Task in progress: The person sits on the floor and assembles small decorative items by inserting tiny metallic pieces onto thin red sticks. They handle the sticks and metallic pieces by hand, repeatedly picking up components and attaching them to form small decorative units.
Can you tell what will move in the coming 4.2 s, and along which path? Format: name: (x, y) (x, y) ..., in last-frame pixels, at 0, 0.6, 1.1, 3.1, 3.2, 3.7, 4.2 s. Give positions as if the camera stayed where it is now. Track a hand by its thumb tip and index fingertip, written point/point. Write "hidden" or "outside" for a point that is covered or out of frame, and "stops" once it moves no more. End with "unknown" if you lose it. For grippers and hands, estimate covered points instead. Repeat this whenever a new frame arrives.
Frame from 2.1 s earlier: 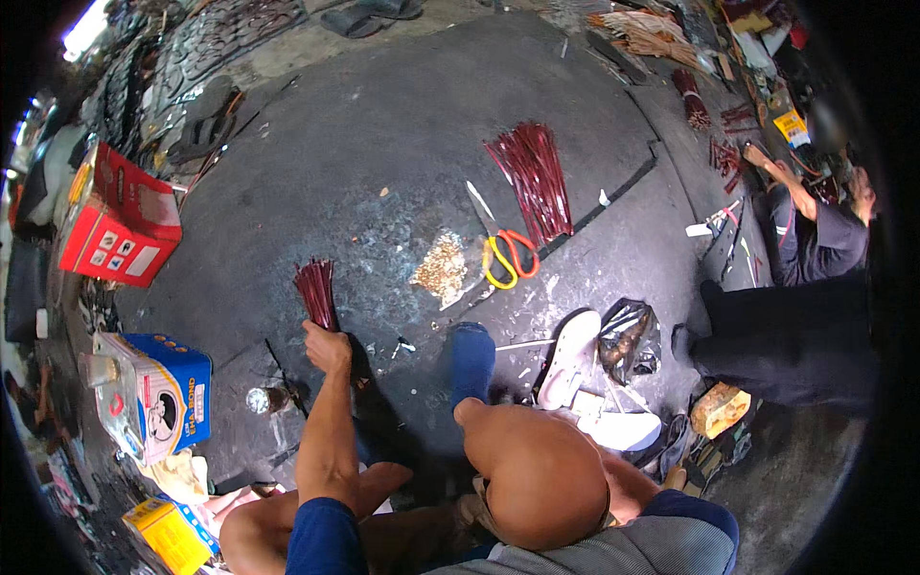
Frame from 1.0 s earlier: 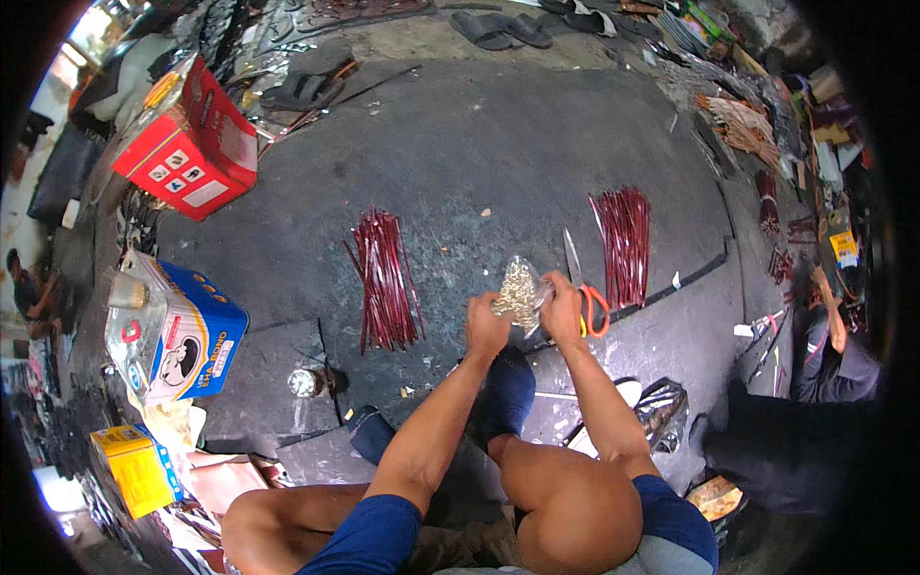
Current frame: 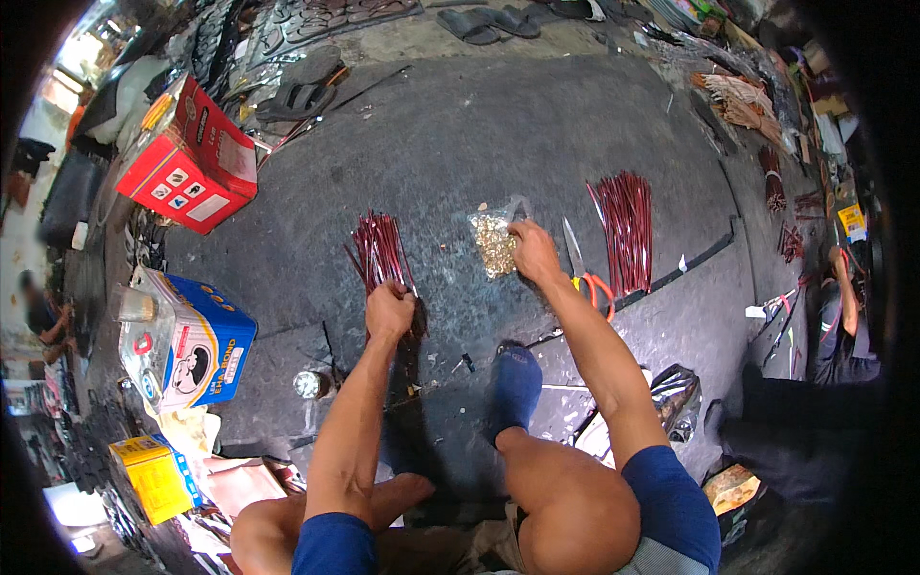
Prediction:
clear bag of small metal pieces: (496, 241) (509, 274) (486, 285) (496, 439) stops
single thin dark red strip: hidden hidden hidden (424, 347) (406, 436) (427, 570) (453, 571)
tiny gold metal ring: hidden hidden hidden (448, 406) (441, 472) hidden hidden
left hand: (408, 296)/(402, 296) (395, 302)/(378, 300) (412, 316)/(404, 323) (446, 387)/(459, 359) (437, 476)/(457, 444) outside (426, 570)/(424, 568)
right hand: (522, 237)/(511, 226) (514, 270)/(521, 256) (494, 278)/(499, 274) (464, 413)/(475, 383) (454, 502)/(455, 472) (467, 569)/(455, 549) (479, 573)/(467, 561)

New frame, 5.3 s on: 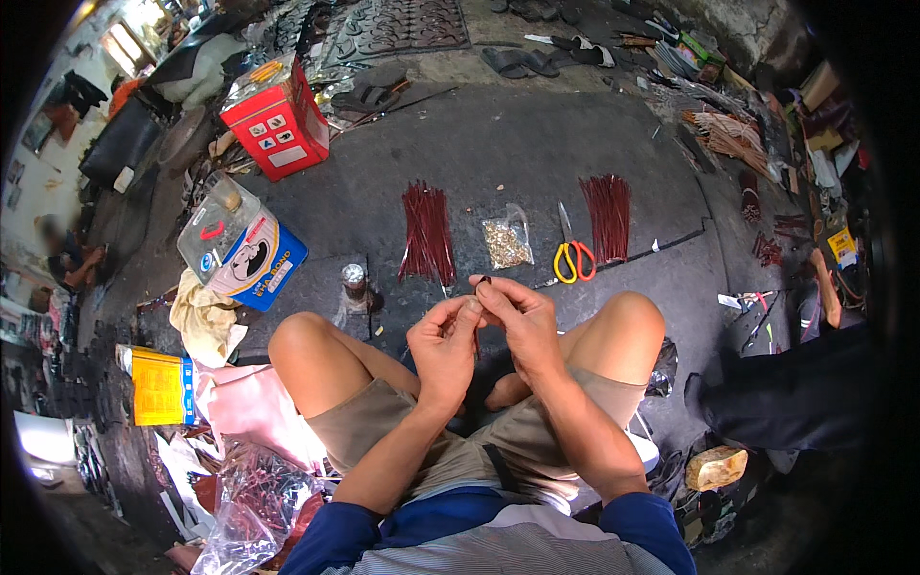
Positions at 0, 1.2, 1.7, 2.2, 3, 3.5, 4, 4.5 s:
single thin dark red strip: (479, 286) (517, 297) (520, 292) (528, 294) (469, 304) (470, 305) (467, 304) (471, 312)
tiny gold metal ring: hidden hidden hidden (480, 298) (461, 301) (462, 300) (459, 299) (465, 307)
left hand: (477, 303)/(480, 301) (508, 311)/(514, 310) (512, 315)/(517, 311) (475, 304)/(482, 296) (446, 303)/(452, 291) (455, 303)/(460, 290) (452, 300)/(457, 288) (460, 311)/(463, 297)
right hand: (482, 289)/(475, 284) (530, 245)/(511, 244) (528, 241)/(511, 244) (523, 252)/(514, 252) (475, 316)/(469, 298) (476, 312)/(473, 298) (475, 310)/(473, 295) (480, 314)/(477, 306)

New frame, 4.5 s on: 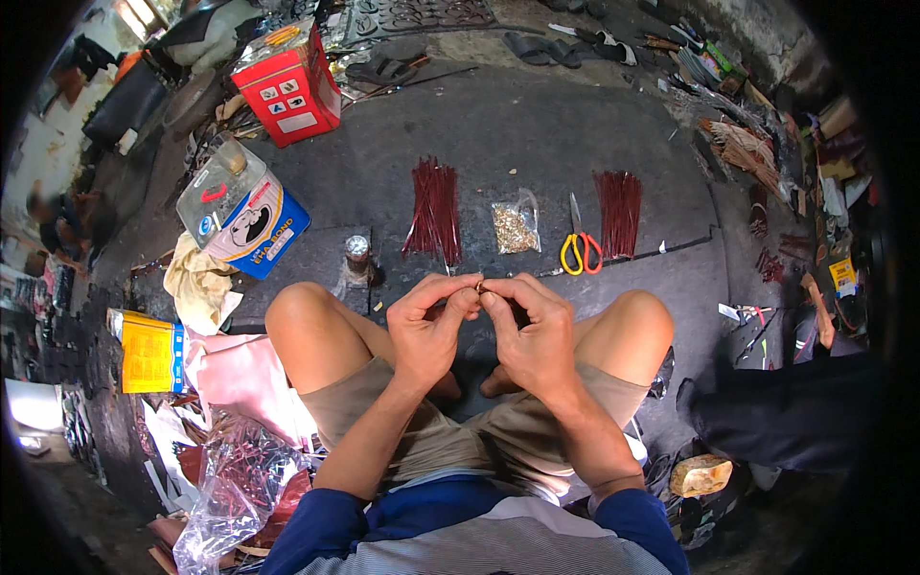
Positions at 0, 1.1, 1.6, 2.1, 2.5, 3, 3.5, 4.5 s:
single thin dark red strip: (484, 293) (493, 305) (502, 302) (518, 309) (513, 295) (519, 305) (509, 298) (496, 316)
tiny gold metal ring: (479, 287) (492, 300) (498, 297) (516, 306) (509, 287) (517, 301) (507, 294) (495, 313)
left hand: (474, 291)/(477, 277) (486, 308)/(490, 290) (491, 307)/(494, 293) (509, 310)/(515, 296) (504, 289)/(507, 276) (515, 302)/(517, 291) (502, 298)/(503, 287) (487, 306)/(493, 303)
right hand: (494, 296)/(491, 288) (501, 310)/(495, 300) (510, 307)/(503, 299) (520, 310)/(512, 309) (518, 306)/(508, 301) (516, 313)/(510, 310) (508, 310)/(509, 295) (503, 318)/(494, 320)

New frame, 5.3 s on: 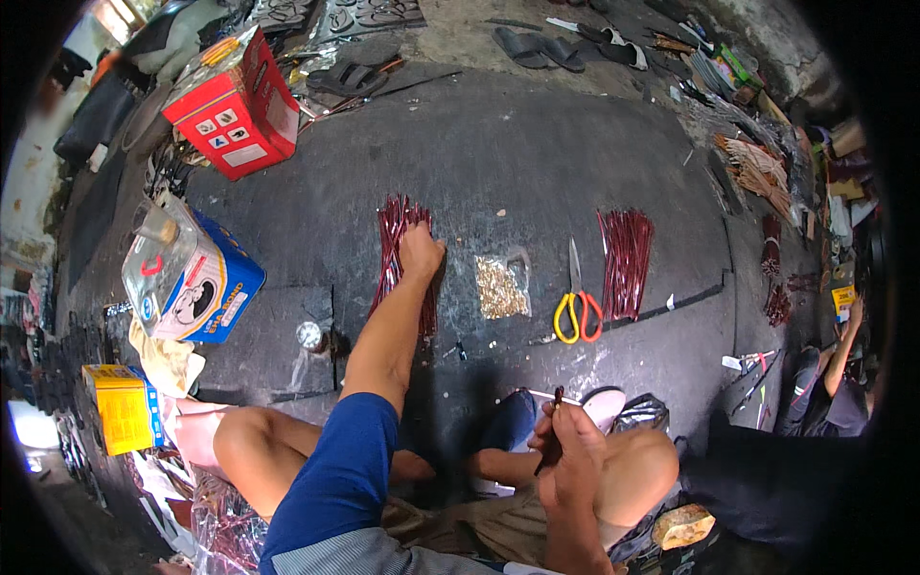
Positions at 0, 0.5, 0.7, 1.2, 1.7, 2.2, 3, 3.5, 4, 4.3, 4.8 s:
single thin dark red strip: (551, 436) (545, 417) (543, 420) (581, 406) (511, 454) (495, 447) (498, 481) (488, 509) (491, 496) (492, 482) (485, 477)
single thin dark red strip: hidden hidden (435, 264) (448, 278) (438, 427) (441, 428) (442, 451) (416, 473) (413, 460) (429, 440) (432, 434)
tiny gold metal ring: (556, 402) (548, 389) (545, 388) (573, 361) (509, 412) (482, 423) (475, 446) (464, 468) (469, 451) (471, 437) (469, 434)
left hand: (437, 240)/(424, 229) (435, 252)/(430, 249) (436, 256)/(433, 250) (469, 280)/(470, 278) (463, 431)/(463, 431) (460, 428)/(461, 423) (468, 447)/(476, 421) (451, 452)/(470, 432) (461, 432)/(475, 415) (468, 429)/(473, 409) (463, 423)/(470, 404)
right hand: (561, 411)/(546, 409) (555, 395)/(542, 398) (550, 395)/(538, 397) (587, 379)/(561, 373) (530, 424)/(494, 421) (489, 439)/(476, 426) (504, 461)/(480, 443) (499, 492)/(474, 472) (499, 477)/(478, 457) (497, 456)/(476, 440) (487, 452)/(470, 441)

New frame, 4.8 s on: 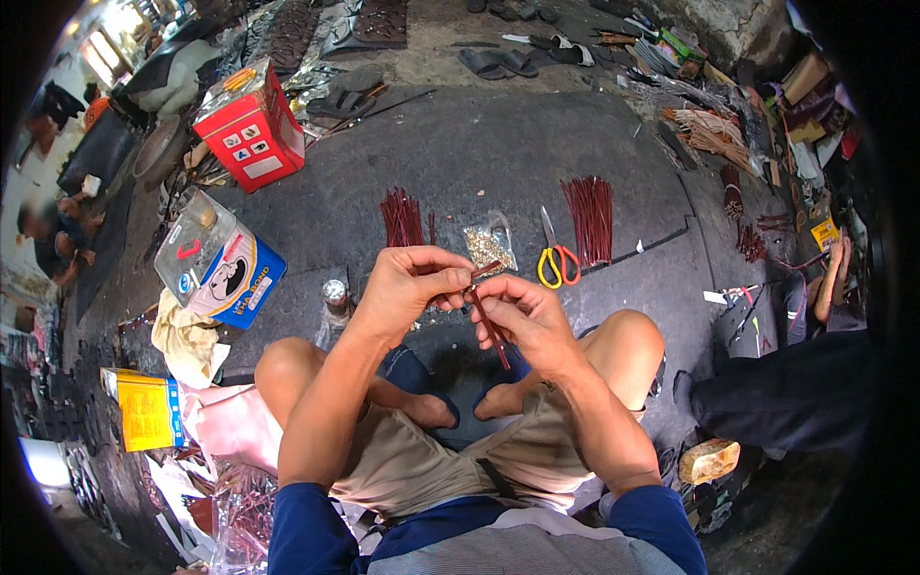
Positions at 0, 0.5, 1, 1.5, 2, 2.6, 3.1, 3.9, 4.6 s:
single thin dark red strip: (490, 328) (492, 321) (490, 317) (479, 324) (460, 334) (474, 282) (467, 284) (470, 286) (474, 322)
single thin dark red strip: (444, 293) (449, 285) (455, 273) (453, 275) (459, 260) (504, 289) (507, 289) (516, 288) (515, 300)
tiny gold metal ring: (471, 287) (474, 283) (479, 281) (481, 287) (474, 285) (481, 274) (480, 273) (480, 271) (485, 293)
left hand: (465, 274)/(469, 267) (467, 271)/(468, 259) (473, 270)/(472, 256) (478, 275)/(479, 266) (470, 272)/(477, 265) (474, 276)/(470, 269) (469, 275)/(460, 273) (472, 281)/(473, 267) (480, 293)/(475, 294)
right hand: (487, 300)/(473, 296) (490, 293)/(473, 291) (490, 293)/(482, 282) (486, 297)/(488, 282) (501, 280)/(504, 254) (499, 281)/(492, 272) (503, 276)/(495, 272) (500, 277)/(503, 275) (502, 280)/(501, 286)

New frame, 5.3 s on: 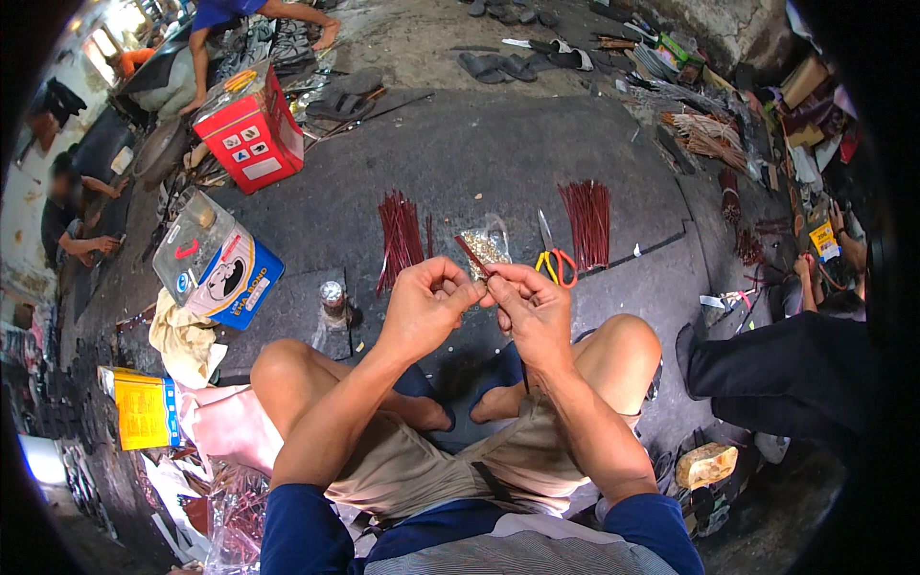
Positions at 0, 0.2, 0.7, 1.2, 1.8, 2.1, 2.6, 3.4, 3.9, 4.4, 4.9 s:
single thin dark red strip: (477, 292) (476, 290) (475, 287) (480, 285) (481, 292) (450, 286) (461, 293) (459, 294) (465, 295) (466, 299) (454, 322)
single thin dark red strip: (503, 293) (502, 289) (502, 290) (502, 290) (504, 297) (507, 295) (511, 307) stops
left hand: (480, 286)/(473, 293) (478, 281)/(471, 289) (476, 279)/(479, 279) stops
right hand: (495, 281)/(489, 267) (496, 280)/(491, 265) (497, 281)/(492, 264) (496, 280)/(490, 263) (499, 284)/(494, 276) (504, 286)/(501, 279) (502, 285)/(499, 277) (501, 278)/(504, 271) (507, 272)/(487, 273) stops

